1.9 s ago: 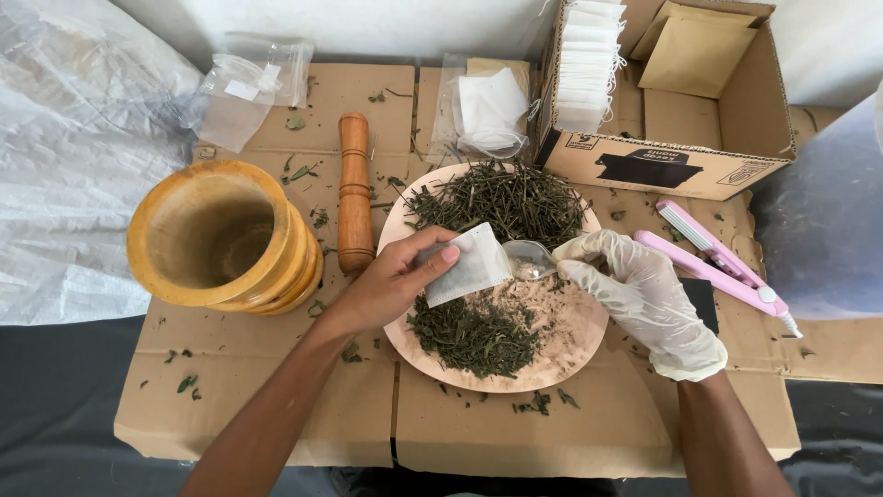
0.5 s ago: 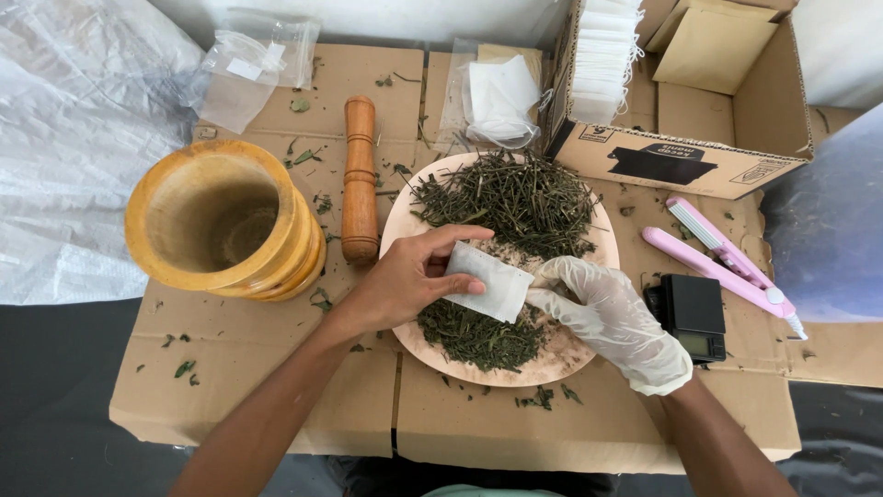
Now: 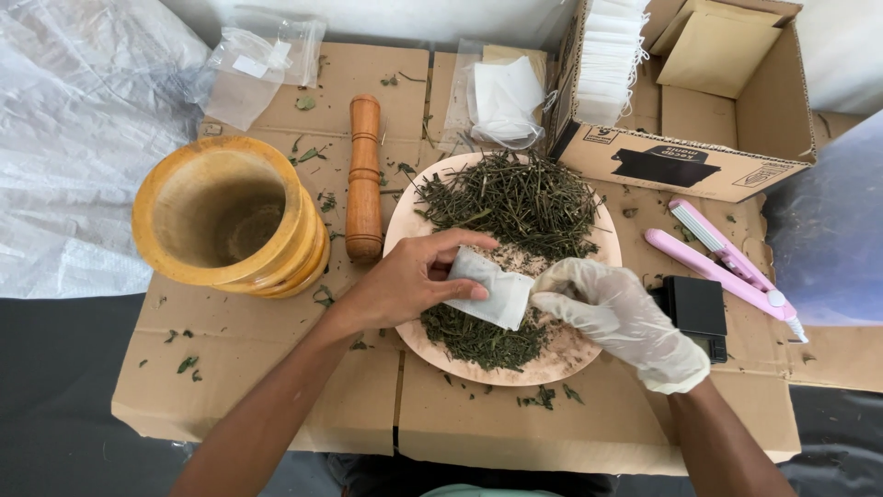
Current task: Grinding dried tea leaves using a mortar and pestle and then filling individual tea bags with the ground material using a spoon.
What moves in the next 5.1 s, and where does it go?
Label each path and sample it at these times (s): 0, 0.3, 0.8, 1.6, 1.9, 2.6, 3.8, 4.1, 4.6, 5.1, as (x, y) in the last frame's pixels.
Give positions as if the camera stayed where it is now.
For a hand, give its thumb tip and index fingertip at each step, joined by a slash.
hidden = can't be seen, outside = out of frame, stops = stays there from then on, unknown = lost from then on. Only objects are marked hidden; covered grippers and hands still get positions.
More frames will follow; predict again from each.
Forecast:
white tea bag: (490, 289) (483, 287) (485, 295) (485, 298) (476, 291) (486, 296) (475, 282) (471, 276) (486, 294) (473, 276)
left hand: (490, 297)/(500, 246) (483, 286)/(493, 237) (478, 294)/(492, 253) (479, 297)/(494, 258) (471, 287)/(490, 246) (479, 294)/(494, 258) (475, 280)/(487, 238) (470, 277)/(480, 238) (487, 295)/(501, 256) (478, 282)/(490, 244)
right hand: (532, 311)/(530, 302) (537, 320)/(536, 308) (533, 316)/(536, 309) (529, 315)/(529, 304) (546, 320)/(546, 310) (531, 320)/(533, 307) (547, 309)/(550, 292) (562, 308)/(564, 291) (530, 319)/(534, 303) (558, 309)/(559, 289)

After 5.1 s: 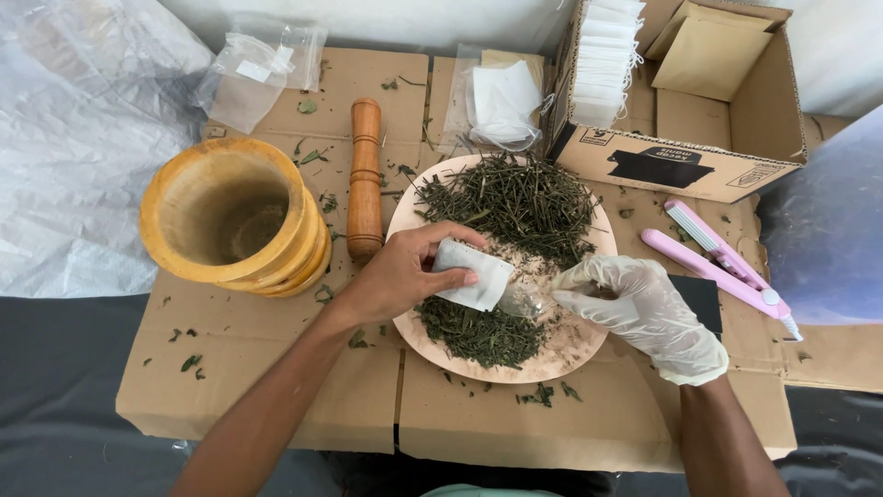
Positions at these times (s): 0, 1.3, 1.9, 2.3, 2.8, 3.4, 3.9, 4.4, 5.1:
white tea bag: (473, 273) (467, 264) (483, 247) (505, 255) (535, 226) (537, 235) (528, 237) (520, 235) (520, 239)
clear plastic spoon: (531, 297) (536, 278) hidden hidden hidden hidden hidden hidden hidden
left hand: (478, 278)/(489, 242) (472, 265)/(476, 232) (474, 243)/(472, 240) (489, 258)/(489, 259) (511, 238)/(510, 236) (507, 254)/(502, 240) (506, 254)/(501, 254) (501, 250)/(496, 251) (503, 252)/(492, 255)
right hand: (556, 306)/(557, 286) (544, 295)/(549, 282) (512, 252)/(514, 236) (528, 241)/(535, 227) (512, 270)/(526, 241) (507, 277)/(512, 241) (506, 289)/(512, 257) (501, 282)/(509, 257) (500, 269)/(508, 251)

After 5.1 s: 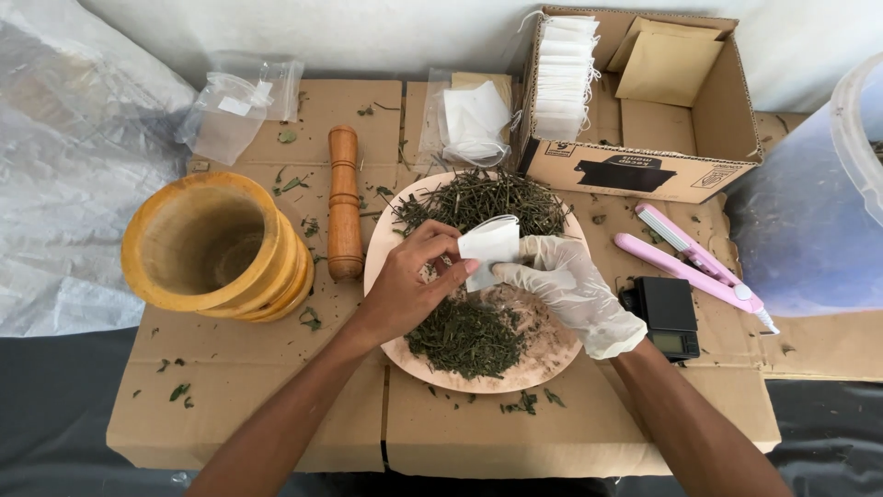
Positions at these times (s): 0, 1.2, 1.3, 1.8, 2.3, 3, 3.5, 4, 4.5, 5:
white tea bag: (488, 251) (484, 239) (481, 240) (488, 247) (489, 239) (516, 243) (516, 249) (515, 238) (505, 254) (492, 250)
left hand: (472, 265)/(463, 268) (476, 266)/(463, 266) (474, 265)/(463, 269) (478, 269)/(467, 266) (477, 272)/(469, 271) (470, 258)/(469, 261) (464, 250)/(467, 260) (460, 245)/(467, 263) (480, 273)/(471, 270) (477, 273)/(471, 274)
right hand: (471, 281)/(478, 263) (483, 280)/(490, 258) (496, 274)/(486, 269) (472, 279)/(484, 270) (498, 290)/(496, 273) (485, 277)/(495, 251) (484, 286)/(496, 251) (491, 273)/(487, 248) (491, 294)/(485, 266) (478, 297)/(484, 273)

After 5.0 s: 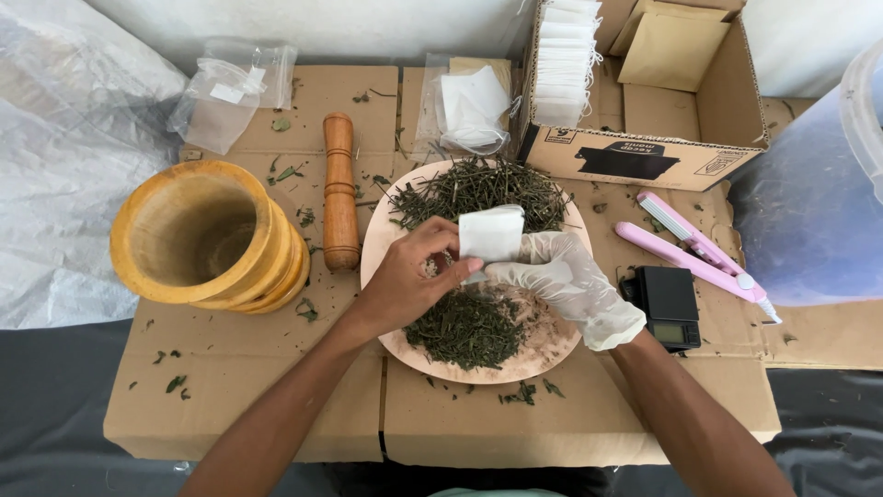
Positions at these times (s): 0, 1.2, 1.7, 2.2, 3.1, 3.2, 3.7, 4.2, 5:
small black digital scale: (669, 306) (669, 306) (669, 306) (674, 316) (665, 306) (667, 305) (653, 292) (656, 299) (660, 297)
left hand: (475, 262)/(469, 264) (479, 266)/(464, 279) (469, 254)/(459, 271) (464, 249)/(456, 264) (458, 239)/(447, 258) (457, 240)/(448, 257) (458, 241)/(445, 261) (460, 242)/(447, 261) (484, 270)/(479, 264)
right hand: (476, 287)/(482, 262) (480, 256)/(488, 243) (502, 226)/(509, 220) (686, 326)/(682, 289) (627, 337)/(701, 270) (621, 331)/(693, 265) (614, 325)/(676, 256) (622, 315)/(685, 266) (463, 277)/(475, 252)

